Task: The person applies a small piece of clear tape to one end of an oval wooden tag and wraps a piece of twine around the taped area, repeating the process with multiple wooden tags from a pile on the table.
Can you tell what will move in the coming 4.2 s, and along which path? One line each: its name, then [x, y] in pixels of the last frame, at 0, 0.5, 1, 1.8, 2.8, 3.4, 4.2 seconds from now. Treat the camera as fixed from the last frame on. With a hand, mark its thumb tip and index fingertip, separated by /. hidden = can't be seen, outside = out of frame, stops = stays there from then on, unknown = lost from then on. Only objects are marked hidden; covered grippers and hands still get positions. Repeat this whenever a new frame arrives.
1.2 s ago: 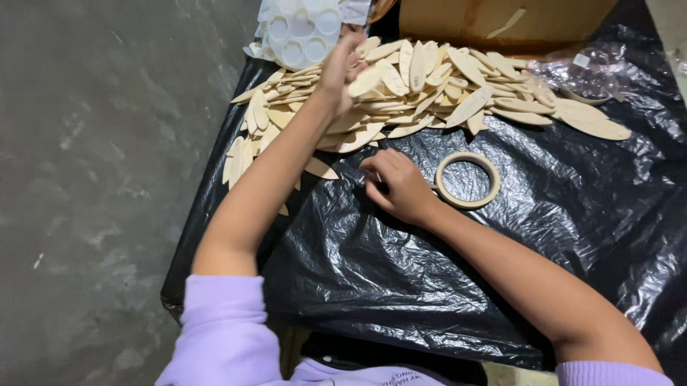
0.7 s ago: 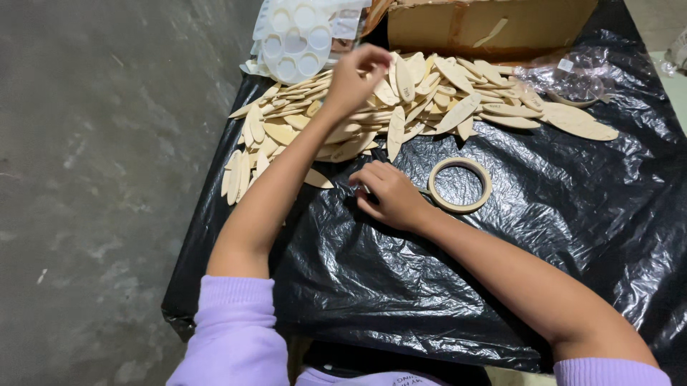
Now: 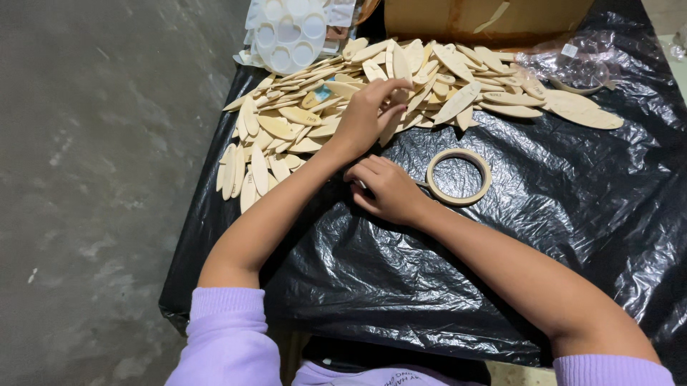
oval wooden tag: hidden hidden [331, 123] [333, 152] [351, 162] stops
thin strip of tape: hidden hidden hidden [347, 170] [352, 179] [345, 187] [343, 190]
left hand: [409, 107]/[412, 85] [364, 66]/[331, 22] [328, 134]/[325, 116] [336, 164]/[340, 142] [344, 184]/[354, 161] [339, 189]/[354, 162] [341, 192]/[357, 167]
right hand: [351, 188]/[350, 180] [353, 188]/[352, 181] [353, 184]/[349, 177] [351, 167]/[344, 166] [356, 176]/[353, 174] [351, 181]/[348, 182] [348, 187]/[346, 188]

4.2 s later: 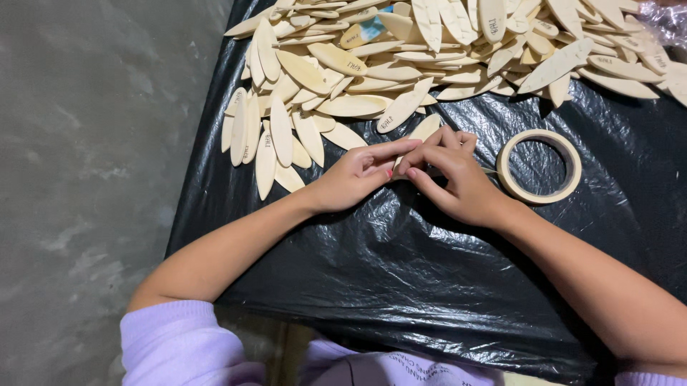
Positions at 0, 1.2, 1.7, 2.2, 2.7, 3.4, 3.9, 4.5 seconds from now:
oval wooden tag: [416, 143] [414, 140] [393, 117] [414, 131] [418, 138] [420, 140] [416, 141] [396, 127]
thin strip of tape: [398, 175] [395, 171] [396, 160] [412, 162] [409, 165] [409, 164] [408, 162] [405, 153]
left hand: [390, 173]/[416, 143] [391, 177]/[415, 139] [376, 159]/[393, 116] [390, 170]/[411, 128] [391, 173]/[415, 136] [391, 176]/[416, 141] [400, 170]/[414, 143] [387, 156]/[394, 131]
right hand: [408, 172]/[402, 171] [401, 175]/[399, 169] [408, 163]/[418, 161] [420, 157]/[423, 155] [416, 152]/[429, 154] [415, 154]/[427, 153] [414, 155]/[422, 157] [418, 151]/[425, 153]

